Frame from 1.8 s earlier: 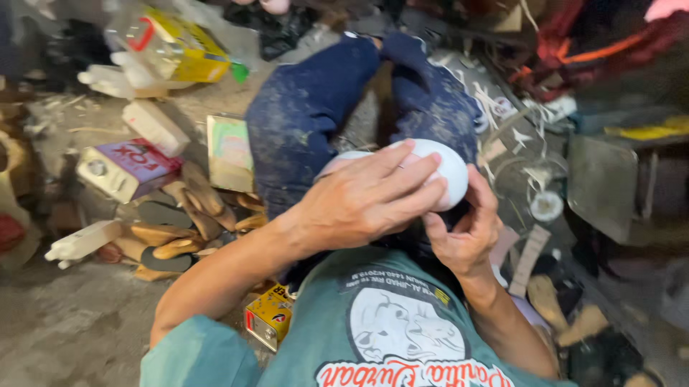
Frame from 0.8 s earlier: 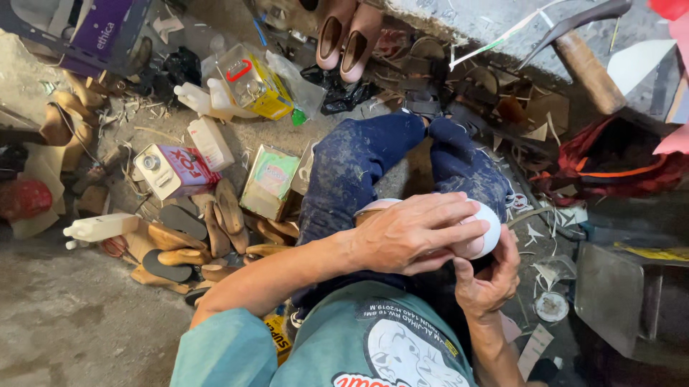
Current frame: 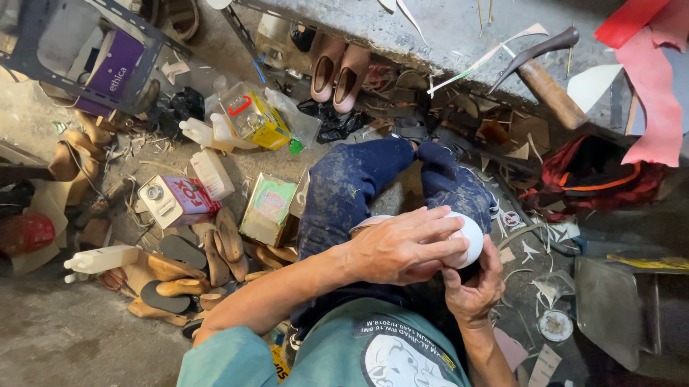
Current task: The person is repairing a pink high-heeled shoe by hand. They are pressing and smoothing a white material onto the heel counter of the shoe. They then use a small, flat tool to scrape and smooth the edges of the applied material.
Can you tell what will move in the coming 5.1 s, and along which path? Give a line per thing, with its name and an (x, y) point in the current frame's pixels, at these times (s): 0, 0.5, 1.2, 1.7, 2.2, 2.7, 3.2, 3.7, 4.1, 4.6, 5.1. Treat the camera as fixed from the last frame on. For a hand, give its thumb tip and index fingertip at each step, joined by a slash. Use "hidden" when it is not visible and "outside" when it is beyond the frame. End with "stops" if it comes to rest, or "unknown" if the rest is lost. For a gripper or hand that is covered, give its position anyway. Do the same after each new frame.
pink shoe with white sole: (423, 239) (424, 238) (427, 237) (423, 235) (423, 236) (424, 236) (432, 239) (439, 237) (444, 233) (447, 234) (446, 239)
left hand: (441, 265)/(461, 249) (441, 268)/(463, 250) (441, 265)/(449, 250) (440, 265)/(465, 242) (442, 267)/(473, 238) (441, 267)/(468, 244) (471, 277)/(481, 211) (471, 270)/(478, 213) (480, 266)/(480, 210) (478, 261)/(491, 242) (470, 258)/(486, 258)
right hand: (447, 270)/(490, 242) (447, 266)/(489, 240) (448, 267)/(491, 239) (448, 266)/(490, 239) (452, 269)/(490, 239) (474, 273)/(492, 238) (524, 267)/(528, 238) (500, 265)/(513, 246) (486, 271)/(500, 275) (478, 274)/(495, 250) (475, 283)/(496, 257)

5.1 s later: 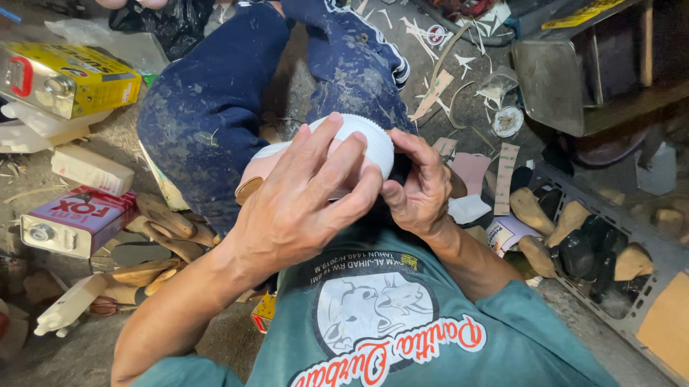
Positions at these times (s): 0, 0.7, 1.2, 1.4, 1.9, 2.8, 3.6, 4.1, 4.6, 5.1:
left hand: (353, 183)/(373, 172) (366, 174)/(373, 156) (360, 175)/(373, 159) (359, 176)/(369, 161) (349, 192)/(371, 166) (361, 185)/(373, 158) (361, 188)/(354, 171) (359, 204)/(373, 183) (353, 191)/(369, 173) (336, 193)/(359, 170)
right hand: (386, 188)/(402, 136) (386, 187)/(405, 134) (386, 186)/(407, 132) (385, 188)/(408, 133) (383, 190)/(409, 131) (387, 191)/(410, 134) (382, 192)/(415, 131) stops

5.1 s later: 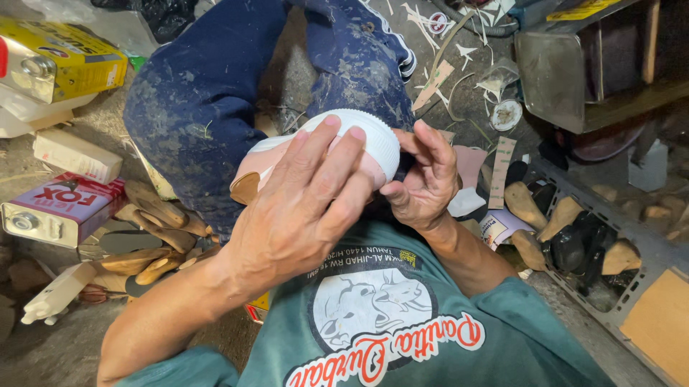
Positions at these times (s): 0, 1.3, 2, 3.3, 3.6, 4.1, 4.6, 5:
left hand: (340, 195)/(365, 171) (363, 179)/(374, 171) (349, 175)/(382, 159) (357, 178)/(370, 168) (356, 173)/(367, 169) (352, 184)/(377, 160) (355, 187)/(373, 170) (359, 179)/(374, 171)

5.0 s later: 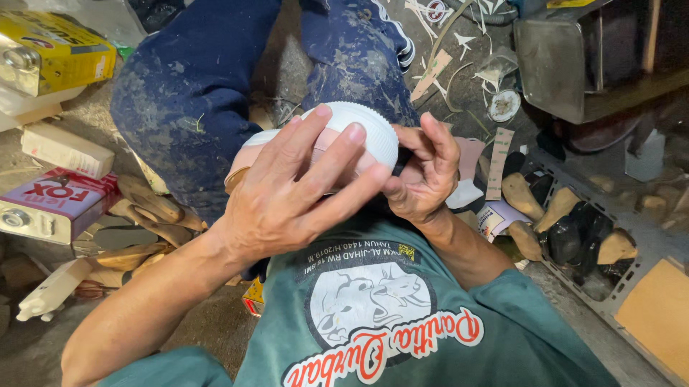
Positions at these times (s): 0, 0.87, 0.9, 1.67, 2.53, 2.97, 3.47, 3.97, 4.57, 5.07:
pink shoe with white sole: (321, 147) (309, 134) (308, 135) (311, 139) (310, 141) (306, 147) (306, 145) (318, 145) (324, 145) (323, 146)
left hand: (358, 176)/(374, 167) (377, 154)/(321, 65) (378, 154)/(321, 65) (379, 161)/(328, 74) (373, 162)/(321, 81) (372, 164)/(323, 82) (373, 165)/(326, 83) (365, 179)/(347, 117) (357, 175)/(373, 160) (355, 182)/(377, 163)
right hand: (385, 187)/(432, 121) (394, 115)/(425, 77) (394, 113)/(430, 75) (393, 106)/(500, 18) (382, 115)/(521, 48) (388, 134)/(515, 70) (377, 81)/outside (384, 165)/(397, 96) (387, 178)/(423, 100) (387, 180)/(429, 102)

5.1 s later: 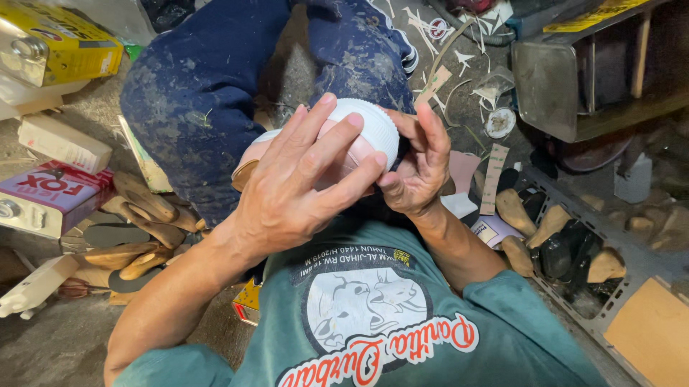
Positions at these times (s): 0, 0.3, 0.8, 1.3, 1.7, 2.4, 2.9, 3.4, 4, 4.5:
pink shoe with white sole: (325, 145) (323, 148) (313, 150) (309, 154) (329, 157) (334, 153) (316, 166) (332, 154) (327, 159) (331, 153)
left hand: (355, 180)/(377, 163) (377, 182)/(338, 103) (385, 176)/(338, 95) (375, 171)/(318, 88) (393, 184)/(329, 90) (389, 157)/(349, 79) (384, 147)/(350, 91) (396, 161)/(352, 87) (395, 147)/(354, 91) (394, 157)/(353, 87)
right hand: (384, 182)/(428, 109) (407, 176)/(416, 109) (369, 198)/(374, 151) (392, 164)/(406, 111) (402, 159)/(423, 118) (398, 125)/(440, 100) (365, 117)/(349, 93) (435, 112)/(505, 51) (399, 122)/(403, 89) (401, 124)/(454, 60)

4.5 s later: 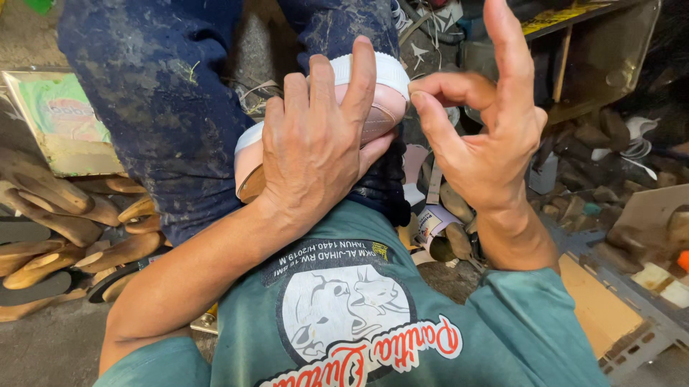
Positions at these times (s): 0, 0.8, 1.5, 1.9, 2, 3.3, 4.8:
left hand: (387, 131)/(363, 41) (384, 125)/(359, 44) (377, 156)/(373, 40) (358, 170)/(347, 114) (352, 170)/(348, 116) (338, 120)/(357, 126) (349, 141)/(357, 125)
right hand: (416, 88)/(502, 9) (391, 80)/(379, 72) (412, 131)/(421, 50) (364, 160)/(379, 78) (363, 164)/(377, 79) (363, 167)/(372, 84) (363, 168)/(370, 81)

